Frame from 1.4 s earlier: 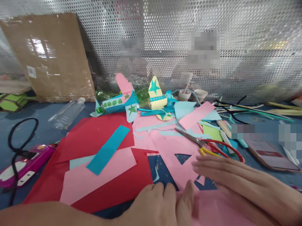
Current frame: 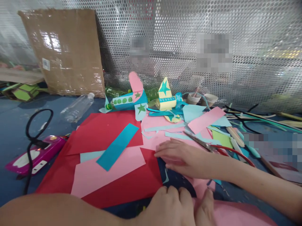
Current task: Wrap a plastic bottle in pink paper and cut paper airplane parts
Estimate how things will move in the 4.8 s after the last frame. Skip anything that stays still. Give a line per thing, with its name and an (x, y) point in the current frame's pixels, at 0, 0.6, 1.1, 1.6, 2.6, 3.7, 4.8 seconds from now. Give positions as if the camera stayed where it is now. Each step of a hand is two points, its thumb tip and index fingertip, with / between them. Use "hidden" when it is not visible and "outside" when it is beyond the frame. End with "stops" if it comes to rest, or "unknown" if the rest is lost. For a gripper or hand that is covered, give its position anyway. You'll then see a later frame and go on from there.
green plastic bottle wrapped in pink paper: (226, 215) (227, 214) hidden hidden (221, 185) (233, 166) (224, 164)
left hand: (188, 207)/(182, 203) (186, 207)/(187, 198) unknown
right hand: (166, 164)/(153, 154) (161, 137)/(160, 124) (144, 118)/(144, 116) (154, 109)/(152, 107) (286, 210)/outside (265, 178)/(268, 188) outside

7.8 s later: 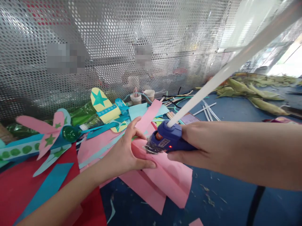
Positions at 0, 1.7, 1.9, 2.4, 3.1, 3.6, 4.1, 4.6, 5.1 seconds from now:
green plastic bottle wrapped in pink paper: (163, 171) (161, 168) (161, 167) (160, 167) (162, 168) (162, 168) (163, 168) (161, 165) (161, 159)
dark blue hot glue gun: (169, 140) hidden hidden hidden (186, 141) (165, 134) (160, 128) (239, 125) (276, 162)
left hand: (157, 165)/(140, 117) (157, 160)/(146, 119) (158, 160)/(146, 119) (156, 160)/(145, 119) (156, 162)/(145, 119) (158, 163)/(143, 119) (158, 163)/(142, 115) (155, 156)/(141, 117) (158, 150)/(142, 118)

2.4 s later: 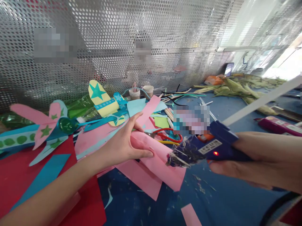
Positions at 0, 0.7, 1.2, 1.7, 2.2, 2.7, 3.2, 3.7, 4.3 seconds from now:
green plastic bottle wrapped in pink paper: (156, 158) (158, 159) (158, 159) (159, 158) (157, 156) (157, 151) (158, 152) (158, 152) (155, 150)
dark blue hot glue gun: hidden (182, 127) (162, 122) (158, 116) (231, 113) (261, 152) (231, 155) stops
left hand: (153, 152)/(143, 112) (153, 153)/(143, 113) (154, 154)/(141, 112) (154, 154)/(140, 109) (152, 148)/(139, 111) (155, 142)/(140, 112) (156, 144)/(140, 115) (156, 145)/(143, 121) (149, 145)/(145, 133)

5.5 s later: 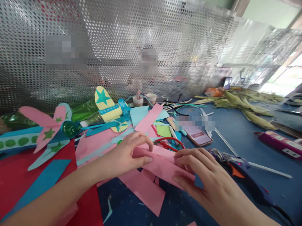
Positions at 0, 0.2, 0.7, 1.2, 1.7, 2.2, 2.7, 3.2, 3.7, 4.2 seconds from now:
green plastic bottle wrapped in pink paper: (161, 165) (161, 163) (161, 163) (160, 161) (160, 164) (159, 167) (159, 172) (162, 166) (153, 129) (106, 102)
left hand: (152, 157)/(151, 153) (152, 157)/(151, 153) (155, 150)/(150, 153) (151, 149)/(149, 132) (143, 151)/(148, 136) (137, 154)/(146, 142) (138, 166)/(148, 142) (142, 169)/(150, 143) (148, 149)/(139, 115) (112, 113)/(105, 91)
right hand: (175, 173)/(175, 169) (177, 165)/(176, 171) (179, 158)/(179, 172) (181, 157)/(179, 163) (178, 154)/(177, 158) (182, 159)/(176, 161) (184, 171)/(178, 166) (187, 182)/(184, 153) (173, 142)/(171, 111) (97, 82)/(107, 80)

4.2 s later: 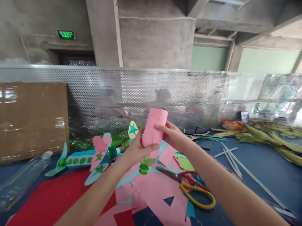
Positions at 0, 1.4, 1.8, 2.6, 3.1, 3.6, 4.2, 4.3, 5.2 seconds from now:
green plastic bottle wrapped in pink paper: (153, 134) (158, 139) (154, 138) (154, 134) (154, 134) (154, 133) (152, 131) (152, 131) (151, 146)
left hand: (160, 142)/(149, 126) (163, 148)/(153, 132) (154, 144)/(151, 136) (158, 145)/(150, 131) (160, 145)/(152, 130) (161, 144)/(152, 130) (160, 142)/(148, 128) (160, 143)/(149, 128) (145, 130)/(133, 120)
right hand: (154, 125)/(154, 121) (162, 117)/(158, 121) (154, 126)/(153, 128) (153, 132)/(149, 128) (154, 137)/(150, 129) (152, 141)/(148, 130) (152, 138)/(148, 129) (151, 138)/(148, 129) (152, 140)/(145, 136)

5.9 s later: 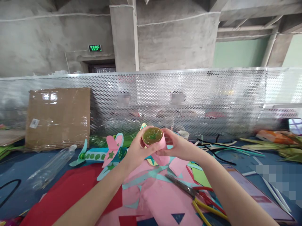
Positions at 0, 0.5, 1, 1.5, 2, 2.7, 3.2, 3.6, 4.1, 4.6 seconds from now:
green plastic bottle wrapped in pink paper: (155, 142) (156, 141) (165, 160) (164, 160) (163, 160) (161, 154) (160, 154) (154, 144) (166, 139) (169, 148)
left hand: (161, 142)/(155, 128) (162, 147)/(157, 130) (155, 134)/(150, 131) (154, 137)/(148, 130) (156, 137)/(148, 130) (149, 134)/(146, 131) (149, 133)/(145, 130) (141, 129)/(140, 130) (158, 142)/(160, 143) (169, 148)/(173, 159)
right hand: (156, 155)/(153, 136) (158, 152)/(155, 133) (156, 148)/(155, 141) (158, 151)/(153, 139) (159, 156)/(153, 140) (161, 156)/(154, 137) (163, 158)/(154, 138) (163, 150)/(158, 133) (179, 117)/(175, 123) (173, 120)/(172, 129)

